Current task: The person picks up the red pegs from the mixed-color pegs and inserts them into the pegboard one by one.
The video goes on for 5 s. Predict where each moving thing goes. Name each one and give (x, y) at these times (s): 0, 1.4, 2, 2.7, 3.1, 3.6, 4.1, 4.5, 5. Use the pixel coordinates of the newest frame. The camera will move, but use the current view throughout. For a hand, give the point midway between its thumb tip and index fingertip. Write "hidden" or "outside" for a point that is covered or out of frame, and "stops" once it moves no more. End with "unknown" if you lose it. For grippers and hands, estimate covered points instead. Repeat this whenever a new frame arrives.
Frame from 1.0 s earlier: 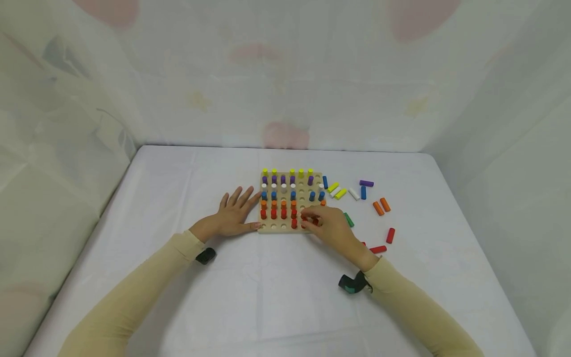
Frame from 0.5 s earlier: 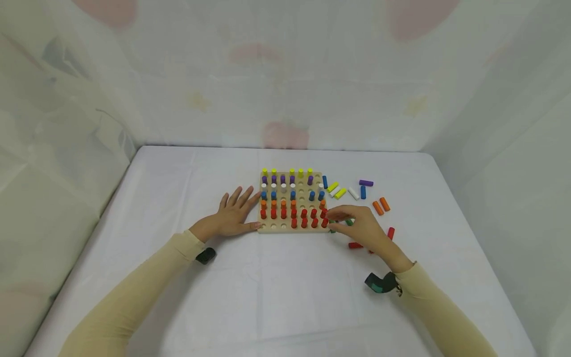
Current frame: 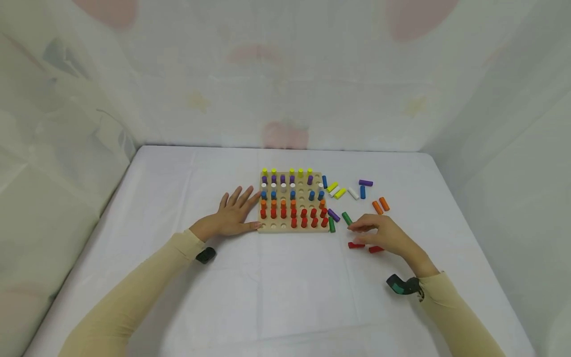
red peg: (356, 245) (355, 243) (346, 239) (330, 235) (320, 230) (308, 225) (297, 219) (292, 215) (288, 217)
right hand: (345, 236) (345, 247) (336, 243) (321, 239) (313, 234) (300, 230) (289, 223) (283, 218) (279, 221)

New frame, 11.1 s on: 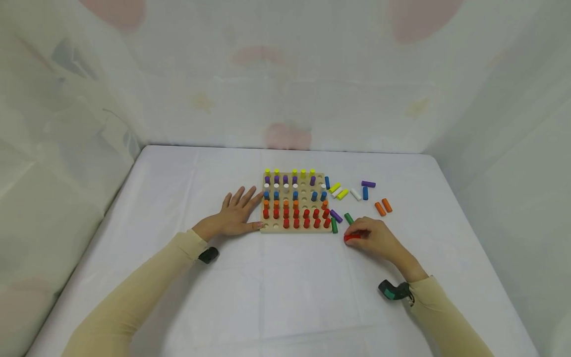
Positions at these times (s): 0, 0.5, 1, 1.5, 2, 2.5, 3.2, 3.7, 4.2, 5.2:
red peg: (352, 236) (349, 234) (339, 231) (327, 226) (317, 227) (305, 226) (291, 224) (285, 222) (280, 219) (277, 219)
right hand: (341, 239) (337, 238) (329, 235) (317, 232) (309, 231) (297, 229) (283, 227) (276, 224) (272, 220) (269, 221)

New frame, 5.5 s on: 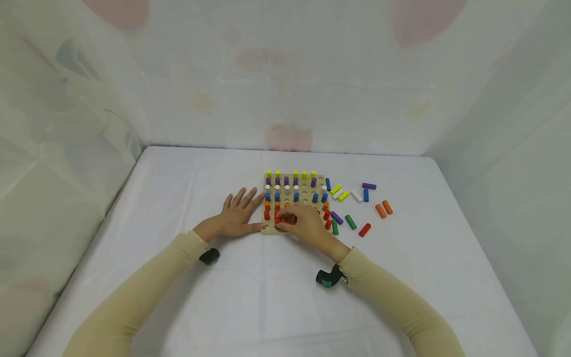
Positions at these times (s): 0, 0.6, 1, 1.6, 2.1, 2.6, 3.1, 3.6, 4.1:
right hand: (270, 222) (269, 224) (270, 224) (275, 220) (288, 220) (312, 219) (340, 222) (358, 227) (357, 232)

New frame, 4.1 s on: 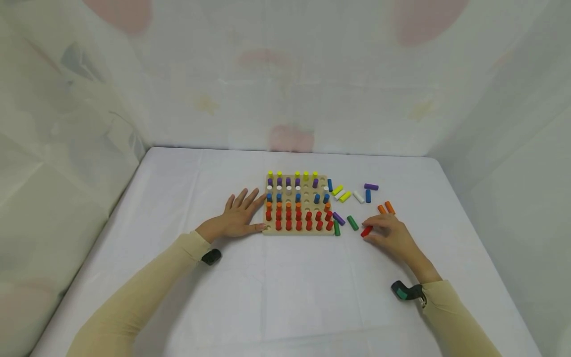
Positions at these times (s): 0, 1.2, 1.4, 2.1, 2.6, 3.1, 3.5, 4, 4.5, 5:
red peg: (367, 231) (368, 231) (369, 230) (369, 228) (364, 226) (358, 225) (352, 225) (343, 224) (332, 224) (322, 223)
right hand: (358, 232) (361, 233) (360, 233) (359, 232) (355, 229) (348, 228) (341, 229) (332, 227) (321, 227) (309, 226)

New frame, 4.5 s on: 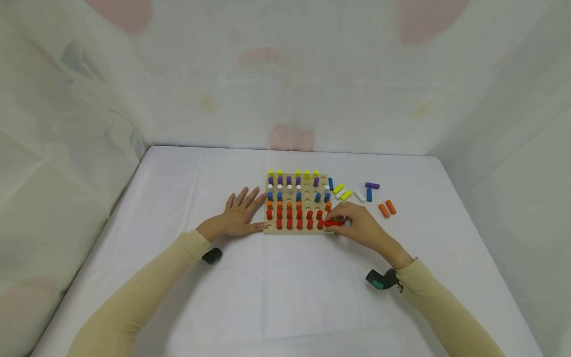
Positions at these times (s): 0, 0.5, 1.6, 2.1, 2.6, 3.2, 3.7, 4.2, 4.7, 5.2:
red peg: (333, 223) (323, 222) (298, 217) (287, 215) (276, 215) (271, 217) (270, 220) (269, 221) (270, 221) hidden
right hand: (321, 226) (310, 225) (289, 221) (280, 218) (268, 218) (264, 220) stops

